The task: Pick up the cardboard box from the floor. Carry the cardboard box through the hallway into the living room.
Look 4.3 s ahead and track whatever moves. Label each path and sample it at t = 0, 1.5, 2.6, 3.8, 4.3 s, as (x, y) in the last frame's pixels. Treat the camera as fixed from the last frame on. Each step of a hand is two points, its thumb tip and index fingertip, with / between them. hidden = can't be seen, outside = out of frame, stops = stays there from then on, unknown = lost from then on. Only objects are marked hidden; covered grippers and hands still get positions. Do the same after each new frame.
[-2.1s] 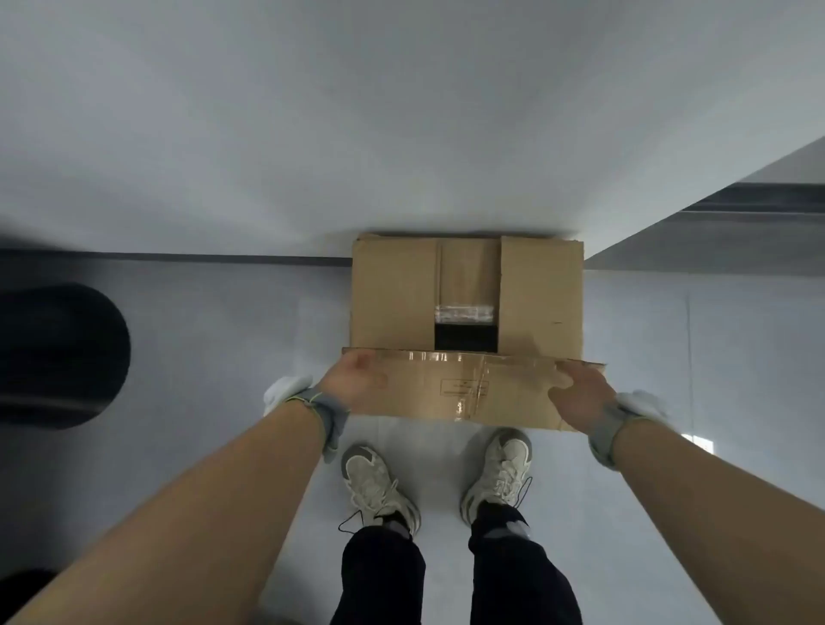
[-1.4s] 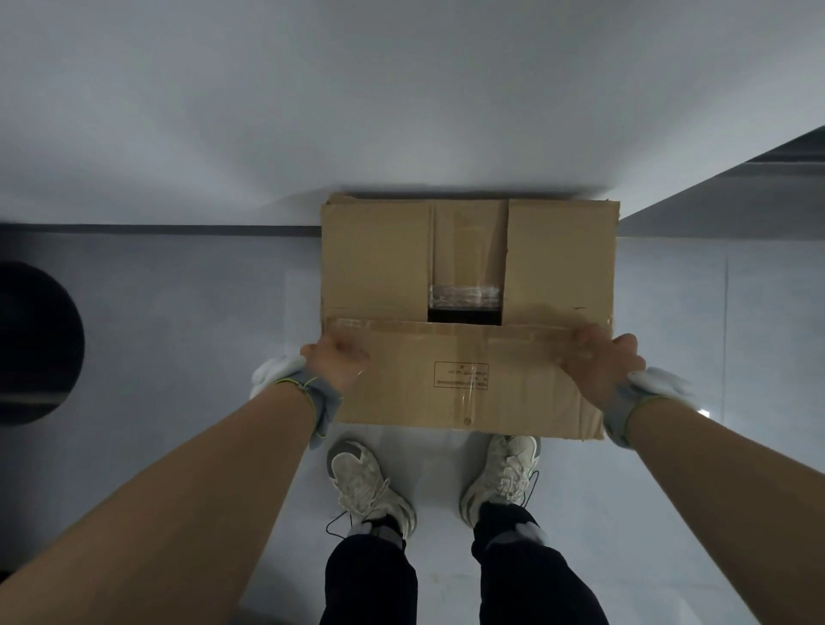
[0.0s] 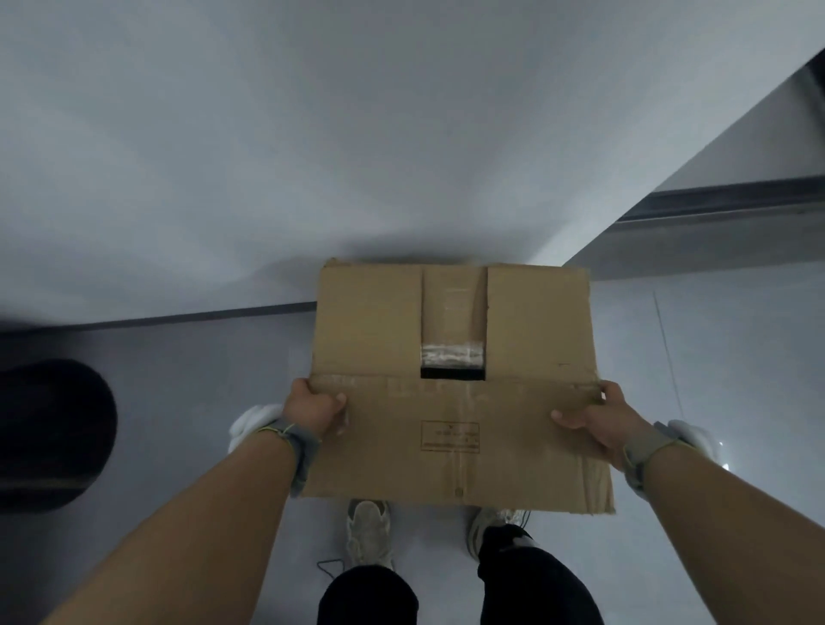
brown cardboard box: (454, 384) outside outside hidden hidden
left hand: (341, 395)/(311, 389) outside/(797, 588) outside unknown
right hand: (546, 418)/(586, 387) outside unknown

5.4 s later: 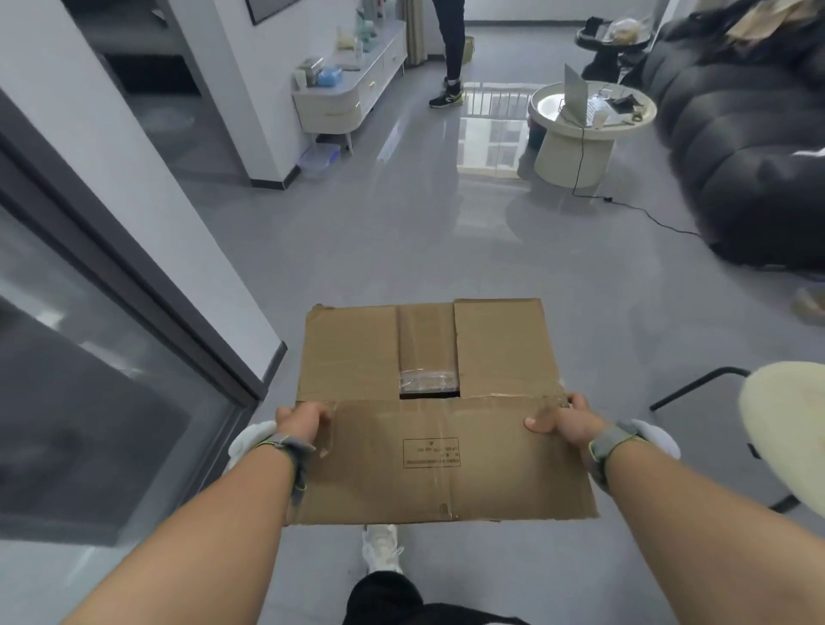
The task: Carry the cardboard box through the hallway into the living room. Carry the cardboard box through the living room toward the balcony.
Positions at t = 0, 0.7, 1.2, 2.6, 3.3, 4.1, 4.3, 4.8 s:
brown cardboard box: (433, 411) (464, 254) (504, 210) (514, 110) (515, 78) (500, 53) (504, 44) (506, 31)
left hand: (324, 417)/(305, 415) (392, 242)/(380, 249) (438, 193)/(424, 207) (465, 91)/(456, 110) (471, 61)/(463, 81) (463, 37)/(458, 52) (468, 31)/(460, 47) (472, 19)/(464, 35)
right hand: (524, 423)/(552, 402) (527, 270)/(553, 268) (562, 217)/(582, 218) (555, 110)/(572, 117) (551, 75)/(565, 82) (530, 50)/(544, 58) (533, 41)/(546, 48) (533, 28)/(543, 35)

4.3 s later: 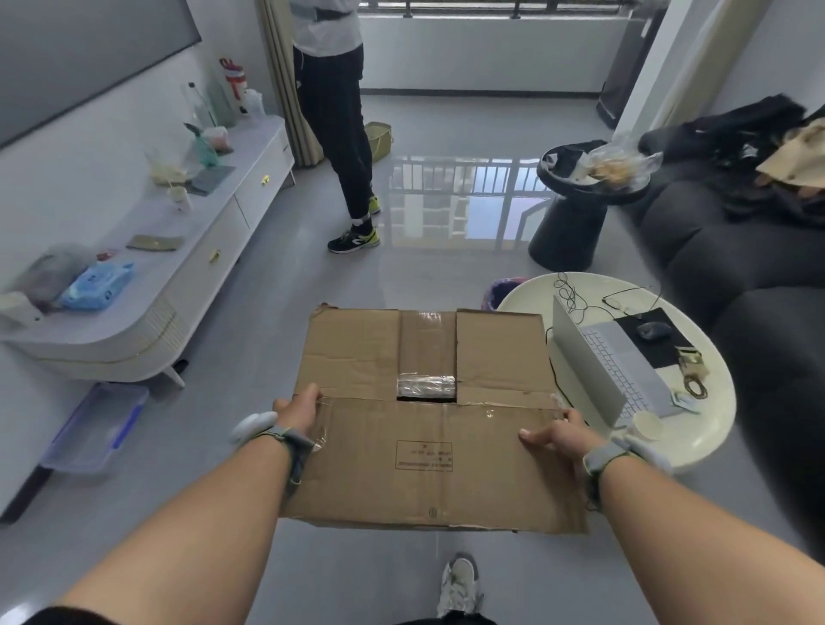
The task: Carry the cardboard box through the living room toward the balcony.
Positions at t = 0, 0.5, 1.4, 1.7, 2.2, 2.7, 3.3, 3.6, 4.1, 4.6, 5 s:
brown cardboard box: (429, 419) (431, 320) (430, 205) (451, 178) (458, 153) (457, 124) (481, 94) (483, 84) (478, 69) (485, 61) (490, 51)
left hand: (316, 388)/(304, 406) (338, 293)/(327, 317) (369, 173)/(358, 194) (392, 153)/(381, 174) (409, 125)/(398, 146) (415, 99)/(407, 116) (442, 74)/(432, 91) (446, 65)/(438, 81) (447, 45)/(440, 64) (454, 42)/(449, 57) (458, 37)/(453, 51)
right hand: (516, 432)/(546, 412) (501, 325)/(523, 318) (480, 214)/(503, 217) (499, 182)/(520, 186) (500, 158)/(519, 164) (492, 132)/(511, 139) (513, 96)/(529, 105) (515, 84)/(530, 93) (509, 72)/(524, 79) (512, 60)/(527, 68) (515, 49)/(528, 57)

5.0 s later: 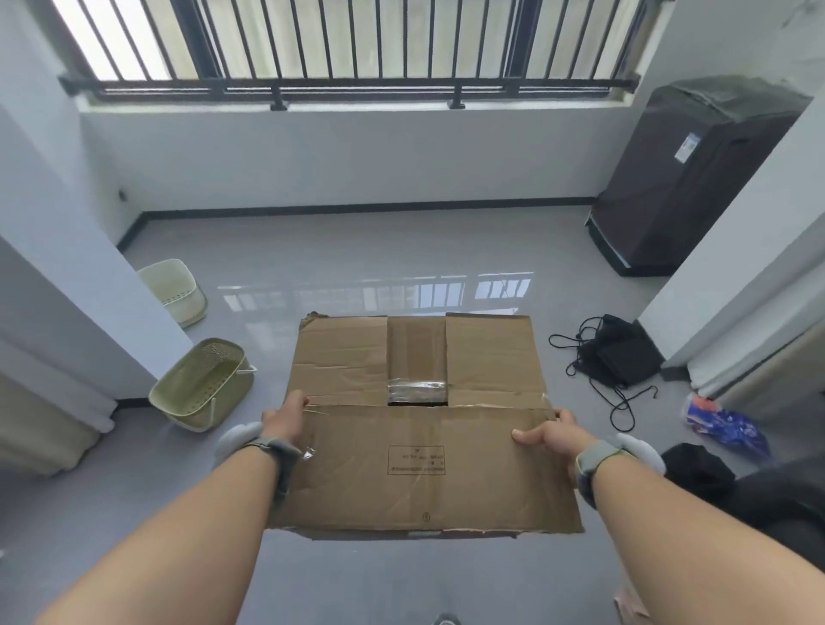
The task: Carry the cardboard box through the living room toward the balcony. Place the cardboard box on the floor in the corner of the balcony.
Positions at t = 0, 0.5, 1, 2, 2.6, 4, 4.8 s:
brown cardboard box: (420, 424) (387, 332) (367, 264) (365, 191) (346, 154) (262, 120) (208, 103)
left hand: (302, 393)/(298, 408) (294, 308)/(288, 323) (291, 237)/(285, 259) (304, 175)/(299, 195) (294, 138)/(289, 160) (215, 122)/(215, 142) (167, 112)/(176, 125)
right hand: (506, 431)/(541, 412) (455, 332)/(485, 324) (423, 265)/(454, 265) (406, 184)/(425, 189) (383, 150)/(402, 154) (289, 107)/(298, 111) (227, 87)/(230, 92)

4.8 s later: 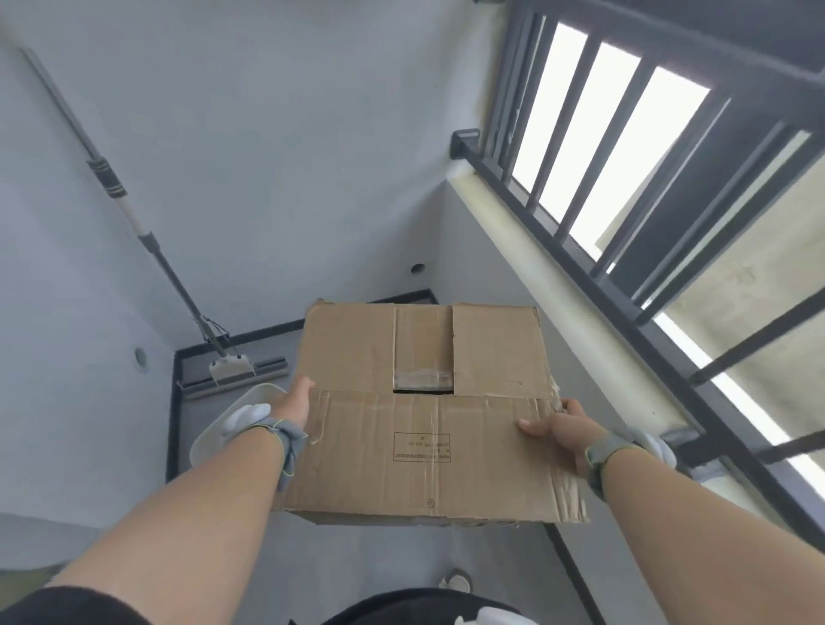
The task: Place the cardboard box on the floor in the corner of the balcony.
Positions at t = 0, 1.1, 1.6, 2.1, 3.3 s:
brown cardboard box: (425, 411) (396, 281) (402, 254) (392, 263) (398, 300)
left hand: (305, 379)/(307, 401) (311, 297)/(284, 301) (331, 277)/(324, 282) (334, 284)/(320, 293) (354, 324)/(343, 326)
right hand: (513, 422)/(542, 402) (458, 273)/(479, 268) (453, 241)/(468, 241) (438, 253)/(453, 250) (433, 298)/(444, 292)

